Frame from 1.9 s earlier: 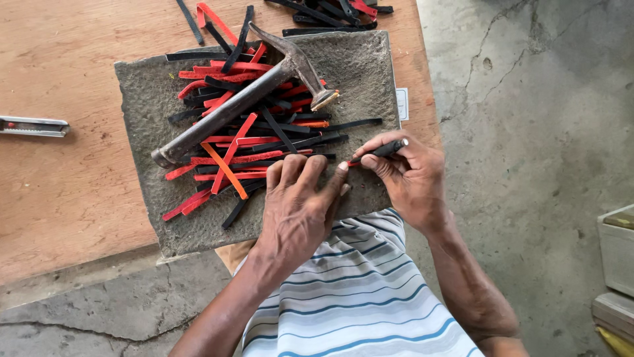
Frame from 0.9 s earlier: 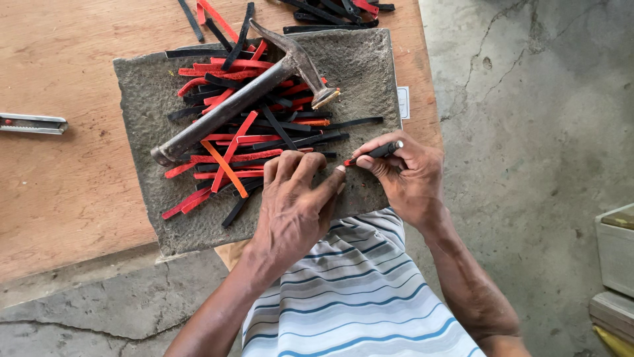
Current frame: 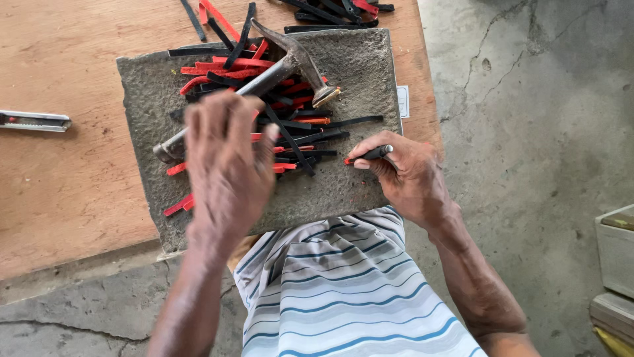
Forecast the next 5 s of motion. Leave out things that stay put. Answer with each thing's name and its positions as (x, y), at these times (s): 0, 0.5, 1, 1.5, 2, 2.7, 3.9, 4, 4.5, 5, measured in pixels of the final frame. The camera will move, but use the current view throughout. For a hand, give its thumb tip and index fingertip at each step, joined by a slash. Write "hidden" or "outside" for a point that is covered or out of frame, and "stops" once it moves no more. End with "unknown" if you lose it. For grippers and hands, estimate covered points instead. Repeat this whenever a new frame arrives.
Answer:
metal hammer: (253, 90) (249, 85) (250, 82) (274, 138) (290, 99) (261, 87) stops
black hole punch tool: (373, 154) (366, 147) (366, 149) (363, 147) (360, 146) (368, 142) (421, 144) (409, 143) (424, 133) (487, 133)
red strip: (349, 161) (383, 148) (386, 147) (390, 142) (389, 138) (389, 142) (374, 57) outside outside outside
left hand: (275, 122)/(258, 105) (249, 95)/(227, 88) (251, 97)/(231, 87) (263, 151)/(329, 105) (263, 111)/(301, 46) (298, 116)/(291, 92) (334, 61)/(334, 52) (310, 45)/outside (277, 128)/(292, 129) (374, 151)/(373, 142)
right hand: (357, 160)/(357, 151) (350, 152)/(352, 147) (350, 158)/(350, 149) (350, 157)/(348, 149) (349, 160)/(350, 155) (354, 152)/(355, 142) (404, 151)/(411, 139) (393, 147)/(400, 138) (410, 137)/(413, 129) (467, 132)/(473, 127)

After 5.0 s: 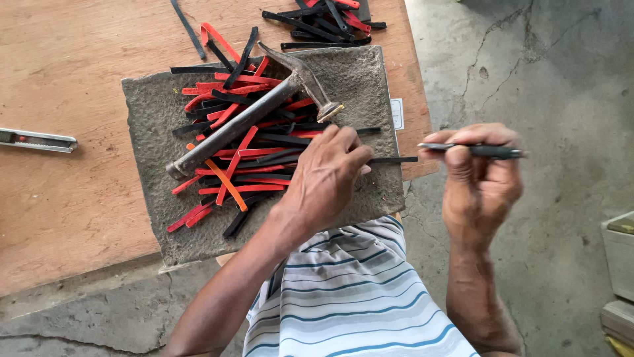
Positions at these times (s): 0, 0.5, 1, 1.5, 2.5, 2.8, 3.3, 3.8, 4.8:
metal hammer: (258, 110) (258, 110) (258, 110) (258, 110) (246, 112) (249, 106) (248, 98) (282, 124) (285, 143)
black hole punch tool: (474, 150) (404, 147) (377, 160) (371, 163) (356, 166) (356, 166) (356, 166) (356, 164) (348, 164)
black strip: (382, 160) (360, 162) (347, 168) (342, 172) (335, 170) (334, 171) (371, 162) (376, 161) (374, 159)
left hand: (367, 165)/(366, 157) (341, 173)/(345, 156) (336, 176)/(337, 161) (305, 178)/(304, 164) (261, 126)/(242, 107) (258, 116)/(238, 109) (266, 104)/(231, 112) (276, 156)/(287, 94) (300, 173)/(307, 122)
right hand: (453, 149)/(460, 143) (386, 152)/(390, 146) (362, 166)/(369, 155) (353, 172)/(359, 161) (341, 174)/(344, 164) stops

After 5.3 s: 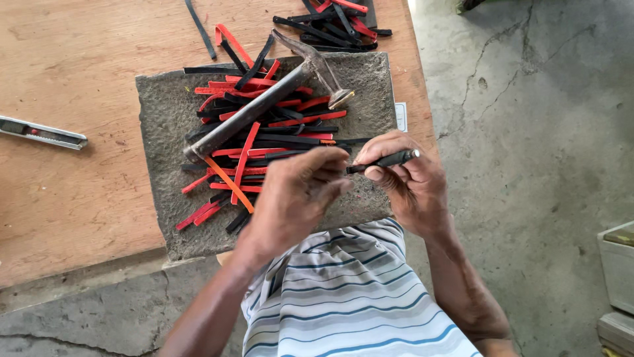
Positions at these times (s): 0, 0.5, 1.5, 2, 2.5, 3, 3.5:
black hole punch tool: (387, 161) (379, 164) (407, 157) (438, 149) (411, 147) stops
black strip: (353, 170) (344, 174) (373, 167) (386, 160) (371, 178) (374, 173) (376, 173)
left hand: (345, 187)/(344, 162) (356, 179)/(353, 176) (374, 167)/(371, 157) (380, 180)/(381, 139) (373, 216)/(369, 135) (387, 188)/(371, 118) (389, 232)/(383, 146)
right hand: (366, 173)/(367, 160) (353, 173)/(367, 165) (391, 170)/(395, 156) (416, 159)/(422, 149) (394, 155)/(394, 149) stops

